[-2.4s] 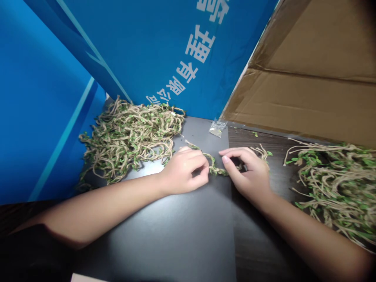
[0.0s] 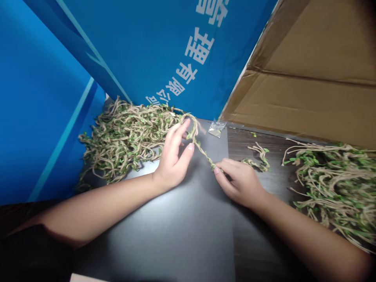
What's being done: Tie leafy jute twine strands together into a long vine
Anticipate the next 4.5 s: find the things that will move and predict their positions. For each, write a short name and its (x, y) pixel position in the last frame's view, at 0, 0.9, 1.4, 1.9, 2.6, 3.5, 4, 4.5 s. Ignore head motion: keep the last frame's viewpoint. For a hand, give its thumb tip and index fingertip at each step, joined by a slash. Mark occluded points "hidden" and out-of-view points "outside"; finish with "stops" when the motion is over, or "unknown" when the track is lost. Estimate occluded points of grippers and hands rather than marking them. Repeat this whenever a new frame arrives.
leafy jute twine vine: (211, 163) (214, 168) (212, 171) (212, 170) (210, 172) stops
left hand: (193, 146)/(192, 121) (214, 184)/(214, 179) (211, 173)/(207, 173) (209, 171)/(207, 174) (207, 172)/(204, 174) stops
right hand: (216, 170)/(219, 179) (217, 172)/(222, 181) (216, 174)/(221, 183) (215, 174)/(220, 183) (213, 174)/(213, 175) stops

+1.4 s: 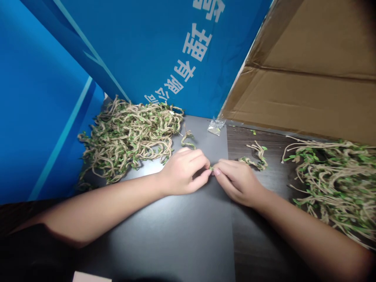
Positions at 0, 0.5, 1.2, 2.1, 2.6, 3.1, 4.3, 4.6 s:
right hand: (215, 172)/(220, 181) (214, 172)/(219, 181) (213, 172)/(212, 173) (213, 173)/(214, 175) (211, 175)/(212, 175) (212, 175)/(211, 174) (215, 174)/(216, 178) (214, 171)/(213, 174)

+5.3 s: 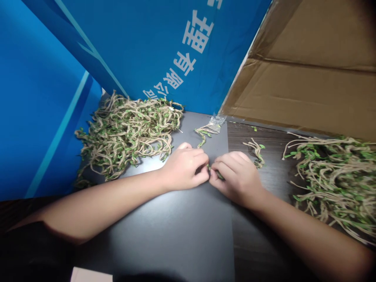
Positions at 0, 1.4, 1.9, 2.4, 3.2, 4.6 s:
right hand: (213, 168)/(215, 174) (215, 165)/(212, 163) (212, 170)/(213, 172) (213, 168)/(211, 168) (214, 165)/(211, 164) (217, 161)/(213, 153)

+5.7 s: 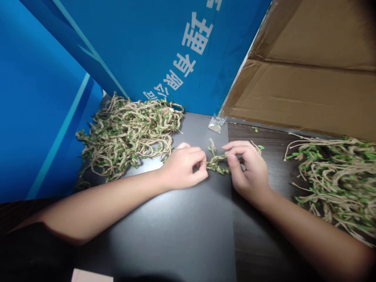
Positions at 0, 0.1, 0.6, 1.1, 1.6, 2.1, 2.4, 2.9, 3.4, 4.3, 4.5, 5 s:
left hand: (204, 166)/(201, 170) (203, 165)/(200, 169) (204, 166)/(201, 170) (204, 166)/(201, 170) (205, 166)/(199, 171) (204, 168)/(201, 170) (204, 166)/(199, 169) (203, 166)/(201, 170) (206, 162)/(207, 164) (199, 153)/(208, 145) (200, 154)/(207, 142) (213, 168)/(210, 165)
right hand: (229, 156)/(228, 159) (238, 150)/(235, 151) (230, 156)/(217, 154) (232, 155)/(243, 129) (236, 163)/(250, 130) (232, 165)/(242, 137) (224, 170)/(218, 155) (226, 161)/(228, 170) (210, 171)/(208, 168) (217, 164)/(211, 160) (215, 166)/(218, 172) (216, 167)/(222, 177)

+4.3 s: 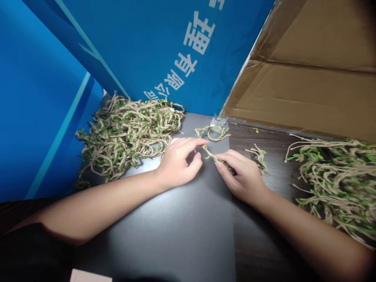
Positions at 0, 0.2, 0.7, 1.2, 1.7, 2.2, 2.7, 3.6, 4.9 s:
leafy jute twine vine: (214, 158) (212, 159) (214, 163) (211, 163) (210, 168) (212, 170) (210, 168) (209, 166) (211, 165)
left hand: (199, 153)/(208, 145) (200, 155)/(207, 142) (214, 168)/(211, 166) (209, 167)/(205, 170) (207, 170)/(204, 173) (207, 171)/(205, 172) (207, 170)/(205, 172) stops
right hand: (217, 165)/(212, 161) (216, 167)/(218, 172) (216, 168)/(222, 178) (216, 169)/(213, 164) (215, 172)/(212, 173) (215, 171)/(218, 174) (213, 172)/(213, 174) (212, 171)/(212, 170) (215, 168)/(213, 162)

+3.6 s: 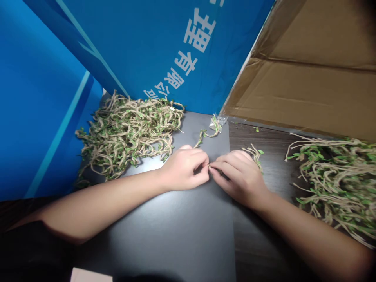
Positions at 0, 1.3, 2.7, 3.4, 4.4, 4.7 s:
leafy jute twine vine: (209, 165) (211, 164) (211, 165) (211, 171) (234, 168) (224, 166)
right hand: (212, 170)/(212, 169) (215, 167)/(213, 161) (212, 178)/(218, 180) (213, 202)/(214, 190) (245, 168)/(282, 134) (232, 154)/(229, 132)

